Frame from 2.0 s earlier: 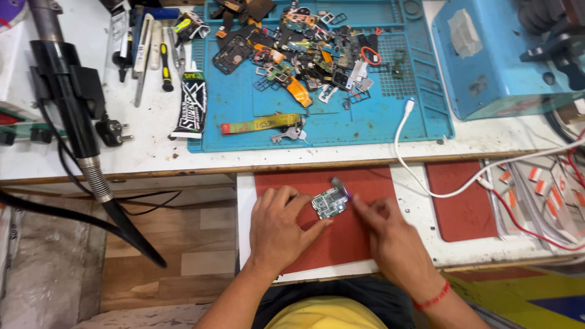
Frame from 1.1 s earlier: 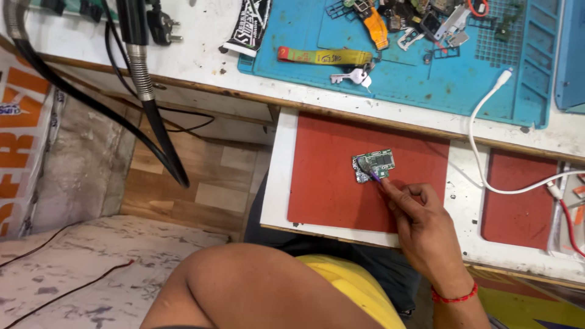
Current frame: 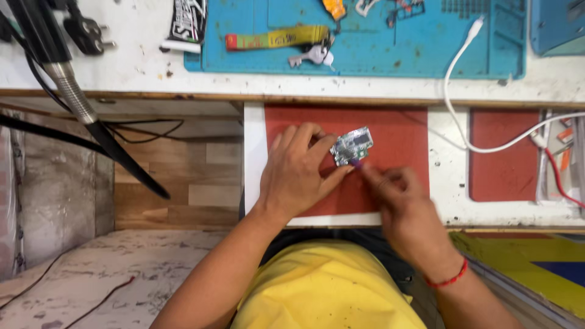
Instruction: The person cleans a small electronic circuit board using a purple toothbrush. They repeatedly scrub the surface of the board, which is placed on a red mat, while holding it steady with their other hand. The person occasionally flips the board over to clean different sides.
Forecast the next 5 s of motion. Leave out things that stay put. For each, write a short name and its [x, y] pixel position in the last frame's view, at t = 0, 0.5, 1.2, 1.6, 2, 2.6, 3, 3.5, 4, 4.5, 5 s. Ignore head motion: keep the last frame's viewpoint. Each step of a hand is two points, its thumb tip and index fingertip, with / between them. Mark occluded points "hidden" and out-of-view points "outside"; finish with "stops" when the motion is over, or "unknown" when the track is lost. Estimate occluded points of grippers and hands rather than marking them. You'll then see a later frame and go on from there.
small green circuit board: [352, 147] [351, 138] [347, 137] [345, 137] [345, 141] [349, 139] [350, 146] [350, 145] [350, 147] stops
purple toothbrush: [358, 164] [358, 158] [358, 150] [347, 153] [370, 139] [354, 154] [356, 158] [348, 162] [354, 168] [370, 160] [357, 156]
left hand: [348, 171]/[336, 140] [344, 162]/[333, 133] [343, 160]/[328, 133] [339, 162]/[325, 133] [342, 164]/[326, 135] [344, 165]/[325, 138] [347, 169]/[330, 144] [344, 169]/[327, 145] [341, 172]/[327, 146] [343, 173]/[325, 134] [342, 173]/[328, 137]
right hand: [383, 199]/[364, 166] [387, 194]/[364, 156] [383, 182]/[364, 148] [376, 185]/[350, 155] [390, 170]/[378, 142] [379, 182]/[357, 152] [385, 195]/[360, 158] [378, 200]/[356, 165] [391, 208]/[364, 165] [396, 194]/[376, 153] [387, 192]/[363, 154]

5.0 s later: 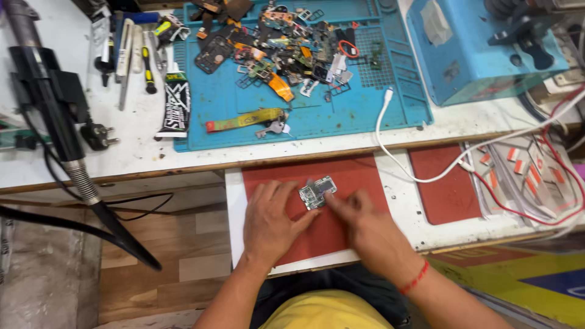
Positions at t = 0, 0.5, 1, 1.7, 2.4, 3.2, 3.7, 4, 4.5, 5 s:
purple toothbrush: [324, 196] [322, 207] [330, 209] [331, 190] [320, 208] [291, 215] [295, 195] [310, 209] [294, 205] [294, 200]
left hand: [315, 213]/[296, 185] [314, 210]/[298, 189] [313, 213]/[294, 180] [316, 215]/[297, 181] [331, 218]/[331, 208] [291, 237]/[292, 217] [285, 222]/[290, 202] [293, 226]/[300, 206] [285, 224]/[291, 207] [286, 225]/[292, 209]
right hand: [356, 222]/[328, 194] [357, 238]/[326, 206] [365, 236]/[334, 203] [359, 221]/[336, 189] [335, 224]/[331, 204] [336, 198]/[333, 165] [326, 199]/[326, 171] [334, 193]/[325, 168] [323, 202]/[317, 171] [327, 201]/[318, 176]

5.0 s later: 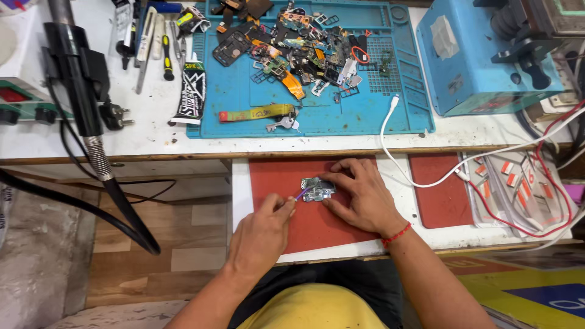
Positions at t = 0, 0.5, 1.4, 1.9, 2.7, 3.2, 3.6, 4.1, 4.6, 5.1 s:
purple toothbrush: [297, 197] [287, 198] [305, 217] [304, 196] [300, 209] [296, 208] [288, 199] [290, 205] [298, 209] [296, 210]
left hand: [287, 221]/[294, 206] [280, 219]/[285, 206] [293, 233]/[298, 218] [298, 214]/[295, 207] [278, 224]/[289, 203] [287, 222]/[290, 212] [282, 217]/[285, 209] [276, 220]/[283, 208] [287, 217]/[289, 207] [283, 225]/[290, 211]
right hand: [328, 202]/[322, 177] [328, 202]/[329, 178] [334, 193]/[326, 176] [335, 190]/[329, 174] [325, 204]/[321, 176] stops

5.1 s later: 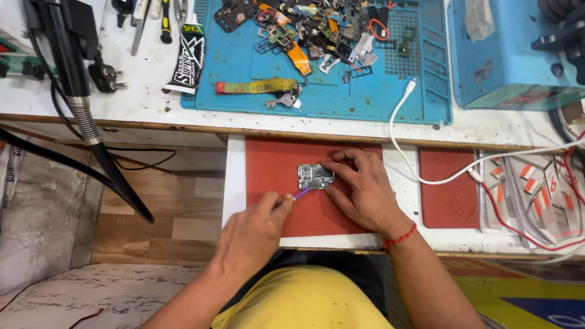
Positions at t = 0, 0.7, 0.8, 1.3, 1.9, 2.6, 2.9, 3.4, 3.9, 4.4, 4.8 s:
purple toothbrush: [296, 196] [291, 189] [292, 189] [297, 197] [291, 189] [294, 201] [286, 189] [293, 199] [289, 196] [289, 193] [298, 204]
left hand: [281, 210]/[290, 196] [278, 212]/[287, 197] [279, 205]/[282, 194] [279, 213]/[288, 197] [275, 209]/[286, 193] [278, 214]/[286, 201] [277, 208]/[282, 198] [278, 208]/[284, 196] [279, 216]/[286, 204] [278, 207]/[282, 196] [295, 220]/[302, 215]
right hand: [328, 190]/[325, 164] [336, 187]/[326, 165] [337, 186]/[327, 166] [336, 186]/[331, 165] [335, 186]/[330, 165] [335, 185]/[330, 165] [335, 187]/[329, 166] [334, 186]/[328, 166] [334, 186]/[328, 166] [336, 186]/[330, 165] [333, 201]/[332, 182]

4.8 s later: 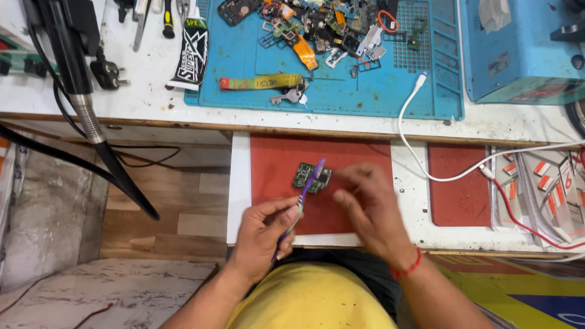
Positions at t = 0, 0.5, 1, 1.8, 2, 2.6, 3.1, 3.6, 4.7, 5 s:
small green circuit board: [312, 177] [302, 188] [306, 187] [307, 172] [308, 179] stops
purple toothbrush: [303, 197] [385, 178] [369, 185] [321, 181] [323, 184] [323, 184] [324, 178] [322, 184] [313, 189] [314, 186]
left hand: [299, 214]/[307, 209] [297, 207]/[304, 172] [298, 210]/[302, 174] [306, 188]/[286, 163] [309, 194]/[286, 174] [311, 200]/[288, 176] [312, 198]/[286, 180] [312, 197]/[288, 181] [307, 201]/[286, 179] [306, 197]/[286, 173]
right hand: [339, 195]/[338, 176] [386, 189]/[376, 179] [372, 201]/[369, 176] [349, 219]/[328, 184] [345, 216]/[326, 182] [350, 214]/[325, 178] [351, 219]/[327, 184] [351, 215]/[330, 180] [348, 216]/[322, 181] [346, 207]/[322, 178]

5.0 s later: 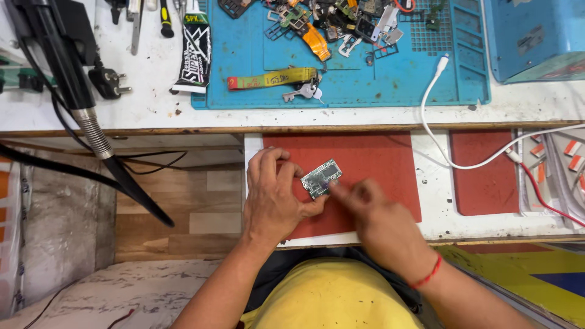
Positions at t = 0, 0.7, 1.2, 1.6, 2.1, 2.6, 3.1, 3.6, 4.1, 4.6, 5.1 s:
purple toothbrush: [328, 186] [333, 204] [321, 198] [337, 188] [328, 197] [324, 191] [327, 193] [339, 173] [344, 168] [322, 195] [335, 199]
right hand: [362, 206]/[336, 178] [369, 229]/[334, 190] [361, 224]/[333, 191] [364, 221]/[341, 190] [363, 225]/[336, 191] [360, 223]/[333, 189] [367, 216]/[337, 185] [367, 202]/[345, 170] [365, 205]/[343, 174] [357, 216]/[331, 188] [372, 230]/[339, 194]

